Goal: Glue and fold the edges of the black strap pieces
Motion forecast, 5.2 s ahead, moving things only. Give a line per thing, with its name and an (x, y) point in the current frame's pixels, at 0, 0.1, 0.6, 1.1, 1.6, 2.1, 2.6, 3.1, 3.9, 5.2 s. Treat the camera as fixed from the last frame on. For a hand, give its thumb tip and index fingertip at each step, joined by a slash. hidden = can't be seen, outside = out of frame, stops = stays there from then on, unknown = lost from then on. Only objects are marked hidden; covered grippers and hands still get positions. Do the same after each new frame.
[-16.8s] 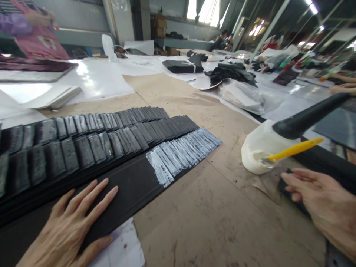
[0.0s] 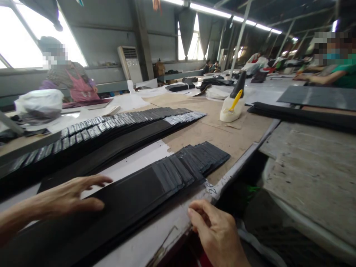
fanned stack of black strap pieces: (131, 200) (133, 200) (148, 188) (152, 185) (156, 186) (158, 190) (159, 192) (157, 194) (155, 195) (148, 189)
left hand: (105, 204)/(110, 185) (119, 198)/(123, 175) (127, 217)/(134, 172) (142, 174)/(141, 162) (166, 163)/(164, 156) (192, 168)/(200, 163) (190, 168)/(197, 163) (168, 175)/(163, 159) (171, 175)/(165, 159) (154, 164)/(151, 165)
right hand: (190, 209)/(189, 214) (193, 204)/(193, 203) (196, 176)/(200, 167) (219, 166)/(218, 166) (212, 173)/(211, 169) (205, 165)/(204, 167) (205, 165)/(204, 167) (199, 174)/(206, 186) (186, 170)/(182, 168) (182, 159)/(182, 155)

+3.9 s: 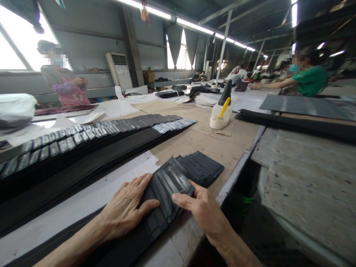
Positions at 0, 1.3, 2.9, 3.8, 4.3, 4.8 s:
fanned stack of black strap pieces: (136, 228) (129, 219) (140, 218) (144, 207) (146, 202) (171, 198)
left hand: (158, 198)/(152, 175) (138, 184)/(135, 184) (149, 180)/(148, 180) unknown
right hand: (175, 194)/(171, 189) (171, 177)/(171, 170) (215, 179)/(212, 174) (226, 187)/(230, 177) (216, 167)/(215, 166) (234, 152)/(234, 147)

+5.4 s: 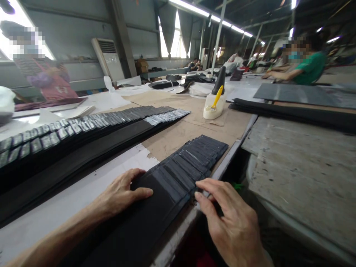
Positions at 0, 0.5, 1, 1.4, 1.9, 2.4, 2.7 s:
fanned stack of black strap pieces: (147, 204) (141, 211) (143, 215) (141, 215) (149, 217) stops
left hand: (152, 185)/(146, 172) (151, 191)/(156, 170) (163, 191)/(171, 187) (166, 192)/(178, 193) (162, 194)/(183, 204) (160, 198)/(182, 207) (157, 198)/(181, 207)
right hand: (203, 193)/(197, 185) (160, 222)/(153, 205) (160, 229)/(151, 207) (156, 227)/(149, 207) (171, 245)/(163, 223) (195, 232)/(185, 212) (194, 229)/(183, 212)

